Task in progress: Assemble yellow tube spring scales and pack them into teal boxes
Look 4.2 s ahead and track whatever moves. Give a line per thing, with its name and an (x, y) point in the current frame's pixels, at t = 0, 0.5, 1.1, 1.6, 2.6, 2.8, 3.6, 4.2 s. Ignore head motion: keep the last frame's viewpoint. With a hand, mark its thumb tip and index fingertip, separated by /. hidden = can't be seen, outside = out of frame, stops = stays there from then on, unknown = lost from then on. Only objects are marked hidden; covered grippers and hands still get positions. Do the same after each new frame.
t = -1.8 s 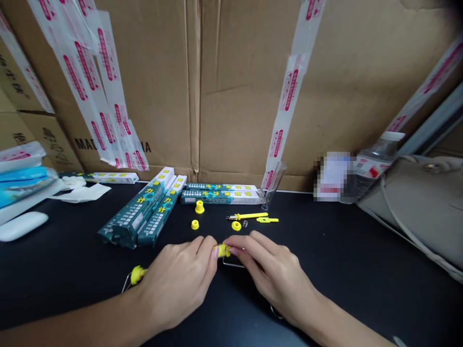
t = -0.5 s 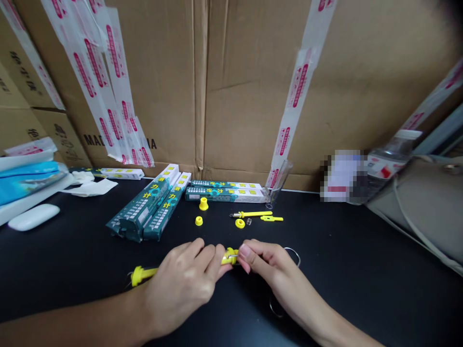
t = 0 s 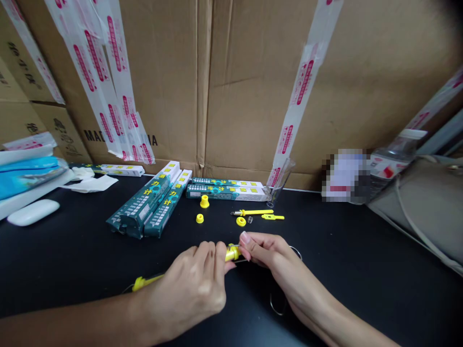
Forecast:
yellow tube spring scale: (188, 268) (188, 270) (191, 265) (195, 248) (192, 247) (191, 248) (194, 244) (195, 247)
left hand: (230, 260)/(224, 244) (230, 262)/(225, 250) (230, 258)/(229, 244) (228, 254)/(224, 251) (215, 240)/(219, 252) (214, 241)/(219, 252) (223, 244)/(223, 246) (226, 248)/(230, 246)
right hand: (236, 228)/(253, 262) (235, 226)/(251, 260) (236, 237)/(257, 264) (238, 234)/(247, 249) (230, 258)/(223, 244) (230, 259)/(221, 247) (243, 249)/(228, 235) (241, 257)/(227, 230)

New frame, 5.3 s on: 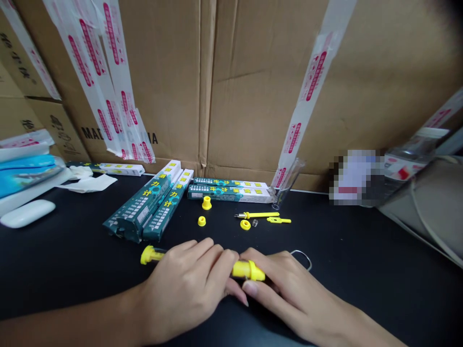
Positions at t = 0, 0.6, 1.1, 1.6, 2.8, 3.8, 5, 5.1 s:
yellow tube spring scale: (203, 264) (203, 267) (209, 251) (208, 250) (203, 253) (196, 262) (229, 242) (232, 239)
metal D-shaped handle: hidden (254, 263) (250, 249) (250, 277) (255, 274) hidden (284, 235) (288, 236)
left hand: (247, 280)/(232, 264) (249, 279)/(231, 266) (225, 254)/(236, 241) (224, 253)/(235, 242) (210, 253)/(225, 240) (206, 263)/(225, 261) (198, 249)/(201, 237) (198, 251)/(202, 232)
right hand: (242, 282)/(246, 293) (248, 243)/(264, 287) (238, 268)/(242, 260) (244, 281)/(239, 260) (242, 279)/(237, 251) (256, 267)/(228, 257) (278, 243)/(263, 231) (281, 245)/(267, 231)

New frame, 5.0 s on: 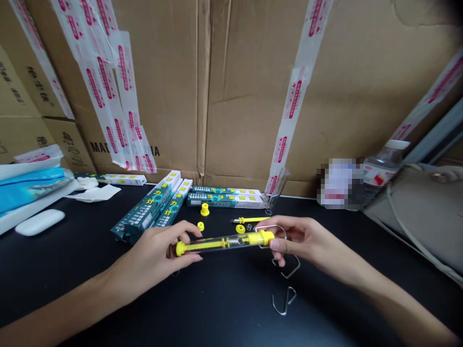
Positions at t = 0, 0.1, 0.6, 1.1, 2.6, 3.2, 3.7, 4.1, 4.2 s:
yellow tube spring scale: (225, 243) (228, 241) (232, 241) (243, 232) (256, 233) (269, 221) stops
metal D-shaped handle: (271, 235) (275, 236) (279, 242) (290, 236) (280, 221) (293, 212) stops
left hand: (198, 250)/(201, 240) (198, 253)/(201, 235) (187, 240)/(202, 224) (175, 218)/(174, 224) (228, 267)/(229, 256) (225, 193)/(228, 187) (226, 191)/(228, 186) unknown
right hand: (265, 242)/(255, 232) (269, 243)/(259, 233) (276, 242)/(262, 234) (290, 236)/(288, 236) (264, 217)/(248, 217) (274, 208)/(267, 209) (275, 210)/(269, 209) (274, 213)/(270, 209) (272, 213)/(270, 209)

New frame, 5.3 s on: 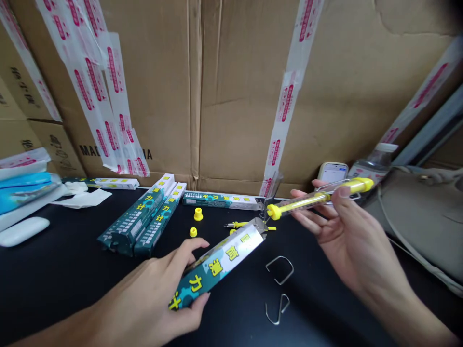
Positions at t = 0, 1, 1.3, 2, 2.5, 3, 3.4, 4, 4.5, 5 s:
yellow tube spring scale: (320, 198) (313, 200) (309, 203) (296, 208) (304, 209) (274, 217) (279, 219) (276, 223) (263, 224) (255, 227)
metal D-shaped handle: (345, 191) (335, 194) (328, 192) (317, 195) (329, 192) (275, 215) (279, 217) (273, 222) hidden hidden
long teal and white box: (216, 265) (210, 262) (209, 262) (209, 263) (213, 270) (212, 268) (210, 263) (211, 264) (208, 258) (207, 256)
left hand: (195, 291)/(208, 247) (188, 285)/(208, 250) (190, 285)/(207, 250) (190, 286)/(205, 251) (189, 294)/(212, 256) (188, 289)/(212, 256) (189, 287)/(206, 252) (190, 287)/(208, 252) (198, 284)/(205, 252) (200, 277)/(207, 248)
right hand: (334, 184)/(316, 183) (327, 185)/(311, 186) (327, 186)/(308, 186) (308, 193)/(295, 194) (311, 192)/(300, 194) (267, 224)/(271, 214) (287, 209)/(278, 211) (276, 218)/(266, 214) (268, 220)/(261, 215) (251, 235)/(246, 221)

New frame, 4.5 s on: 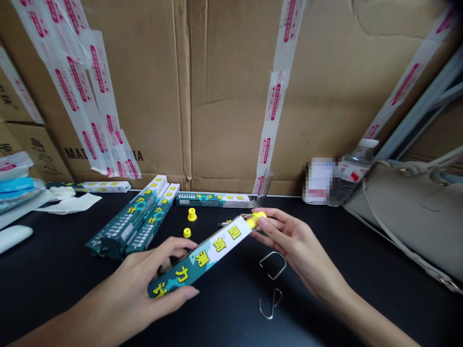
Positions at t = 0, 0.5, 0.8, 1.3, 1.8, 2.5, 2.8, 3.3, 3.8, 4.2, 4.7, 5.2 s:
long teal and white box: (200, 257) (199, 256) (196, 259) (194, 259) (197, 259) (199, 263) (197, 259) (197, 258) (168, 214) (138, 205) (130, 206) (129, 204)
left hand: (191, 284)/(198, 252) (193, 277)/(200, 248) (177, 290)/(195, 243) (171, 276)/(189, 245) (176, 276)/(194, 247) (178, 282)/(201, 249) (178, 281)/(200, 247) (183, 279)/(200, 244) (165, 232)/(170, 205) (149, 212)/(152, 202) (142, 213)/(139, 200) (146, 216)/(152, 198)
right hand: (259, 216)/(252, 212) (243, 233)/(239, 218) (247, 229)/(247, 215) (253, 224)/(260, 208) (256, 221)/(249, 204) (256, 218)/(246, 212) (254, 221)/(246, 213) (250, 223)/(240, 219) (246, 232)/(242, 204) (234, 259)/(222, 242) (230, 272)/(213, 258) (230, 280)/(207, 277)

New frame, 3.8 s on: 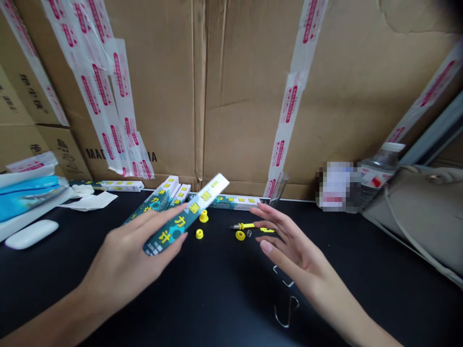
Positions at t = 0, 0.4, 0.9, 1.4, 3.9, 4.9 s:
long teal and white box: (187, 215) (154, 204) (147, 205) (146, 203) (142, 205) (140, 210)
left hand: (182, 233)/(186, 206) (164, 211)/(166, 202) (158, 213)/(154, 200) (161, 215)/(166, 198) (158, 246)/(172, 222) (171, 241)/(180, 237)
right hand: (264, 236)/(258, 208) (250, 263)/(238, 245) (248, 276)/(231, 260) (248, 284)/(225, 279) (232, 324)/(226, 333) (265, 231)/(251, 222)

